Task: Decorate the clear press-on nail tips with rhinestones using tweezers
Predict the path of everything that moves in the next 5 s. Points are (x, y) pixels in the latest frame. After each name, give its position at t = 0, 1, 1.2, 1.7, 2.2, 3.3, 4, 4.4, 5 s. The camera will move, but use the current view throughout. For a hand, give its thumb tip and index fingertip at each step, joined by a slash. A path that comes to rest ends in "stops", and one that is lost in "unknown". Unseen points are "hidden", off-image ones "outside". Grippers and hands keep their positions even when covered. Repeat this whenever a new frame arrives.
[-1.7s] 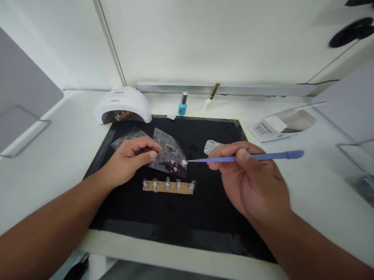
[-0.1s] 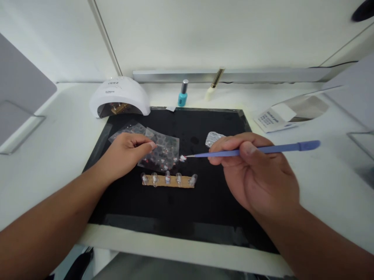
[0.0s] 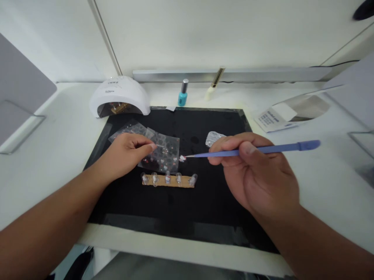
purple tweezers: (252, 151) (247, 153) (244, 154) (239, 156) (246, 149) (226, 159) (215, 165) (209, 161) (207, 158)
small white nail sticker: (182, 158) (180, 162) (178, 164) (178, 166) (186, 160) (169, 170) (162, 177) stops
left hand: (188, 147)/(189, 153) (187, 155)/(187, 162) (188, 149)/(187, 157) (174, 183)/(180, 174) (184, 190)/(189, 176) (188, 179)/(188, 182) (185, 187)/(187, 181) (186, 188)/(187, 182) (184, 183)/(186, 182)
right hand: (274, 139)/(256, 148) (263, 141)/(248, 156) (260, 141)/(246, 153) (250, 143)/(239, 151) (254, 142)/(243, 145) (232, 153)/(221, 159) (220, 161)/(212, 165) (217, 155)/(213, 164) (213, 151)/(211, 161)

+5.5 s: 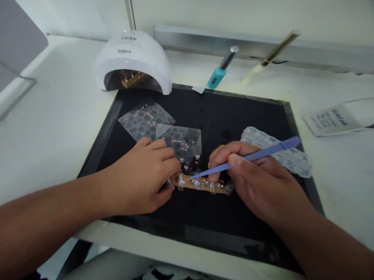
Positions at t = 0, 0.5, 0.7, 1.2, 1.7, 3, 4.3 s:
purple tweezers: (243, 160) (242, 159) (243, 159) (265, 153) (270, 152) (276, 150) (286, 145)
small white nail sticker: (182, 181) (182, 181) (183, 181) (205, 172) (205, 170) (204, 167) (209, 161)
left hand: (203, 181)/(204, 181) (205, 182)/(205, 182) (205, 184)/(210, 177) (212, 179)/(230, 173) (210, 180)/(229, 168) (213, 181)/(229, 171) (215, 182)/(224, 168)
right hand: (257, 152)/(249, 164) (257, 153)/(249, 164) (259, 154)/(251, 164) (299, 143)/(285, 152) (311, 144)/(293, 155) (312, 142)/(294, 155) (321, 142)/(310, 153)

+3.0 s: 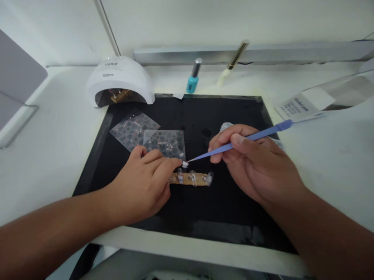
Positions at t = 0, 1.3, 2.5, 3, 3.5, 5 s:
purple tweezers: (240, 142) (247, 137) (273, 102) (270, 104) (273, 104) (276, 104)
small white nail sticker: (185, 164) (187, 158) (210, 103) stops
left hand: (200, 178)/(213, 167) (203, 178)/(209, 165) (217, 177)/(237, 170) (222, 177)/(241, 173) (223, 178)/(239, 169) (228, 177)/(225, 167)
right hand: (262, 132)/(253, 144) (269, 131)/(264, 141) (324, 98)/(321, 109) (316, 100)/(317, 110) (319, 97)/(318, 109) (324, 96)/(319, 109)

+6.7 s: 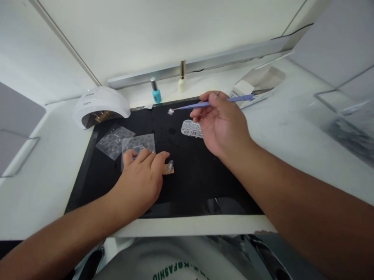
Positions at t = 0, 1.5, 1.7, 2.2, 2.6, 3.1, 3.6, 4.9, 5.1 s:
purple tweezers: (214, 103) (210, 103) (210, 103) (211, 103) (210, 112) (206, 125) (199, 142) (186, 151) (186, 151)
small white nail sticker: (171, 111) (167, 111) (167, 112) (169, 112) (169, 122) (174, 141) (157, 165) (147, 174) (147, 174)
left hand: (192, 169)/(201, 158) (204, 169)/(217, 160) (202, 169)/(217, 158) (203, 168)/(215, 156) (159, 163)/(159, 131) (165, 176)/(172, 160) (166, 171)/(173, 160) (160, 181)/(167, 162) (161, 182)/(168, 167)
right hand: (239, 97)/(236, 101) (238, 95)/(236, 102) (238, 95)/(235, 102) (238, 96)/(237, 102) (232, 99)/(234, 104) (217, 110)/(214, 115) (205, 130)/(201, 137) (187, 144)/(189, 151) (188, 145)/(189, 152)

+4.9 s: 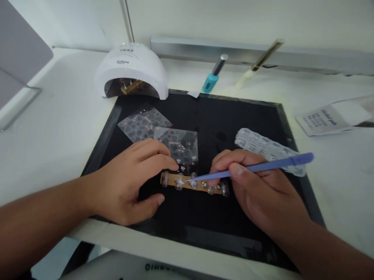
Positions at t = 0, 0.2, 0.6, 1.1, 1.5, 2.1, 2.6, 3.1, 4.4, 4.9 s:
left hand: (192, 193)/(210, 173) (194, 195)/(211, 180) (194, 198)/(217, 188) (195, 198)/(213, 191) (196, 198)/(213, 192) (209, 189)/(215, 173) (208, 186)/(214, 173) (207, 186)/(213, 175) (203, 200)/(218, 184) (202, 202)/(210, 198)
right hand: (258, 163)/(250, 170) (257, 164)/(249, 171) (252, 162)/(247, 170) (250, 162)/(246, 170) (249, 162)/(245, 170) (250, 162)/(246, 170) (253, 166)/(249, 174) (256, 166)/(248, 176) (246, 166)/(246, 174) (246, 164)/(246, 174)

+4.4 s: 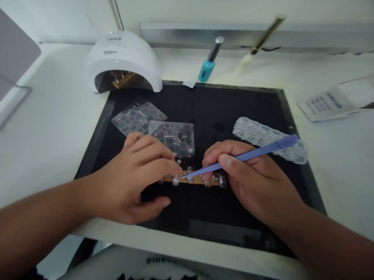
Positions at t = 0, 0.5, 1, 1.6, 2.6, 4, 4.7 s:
purple tweezers: (238, 159) (238, 159) (239, 159) (265, 137) (272, 129) (268, 129) (254, 134)
left hand: (200, 193)/(214, 176) (199, 195)/(207, 191) (200, 194)/(210, 187) (201, 178)/(213, 183) (198, 173)/(211, 183) (194, 176)/(200, 179) (187, 160)/(202, 133)
right hand: (242, 156)/(242, 165) (242, 154)/(242, 165) (245, 153)/(243, 164) (280, 123)/(274, 138) (308, 114)/(294, 128) (303, 115)/(292, 127) (288, 121)/(270, 131)

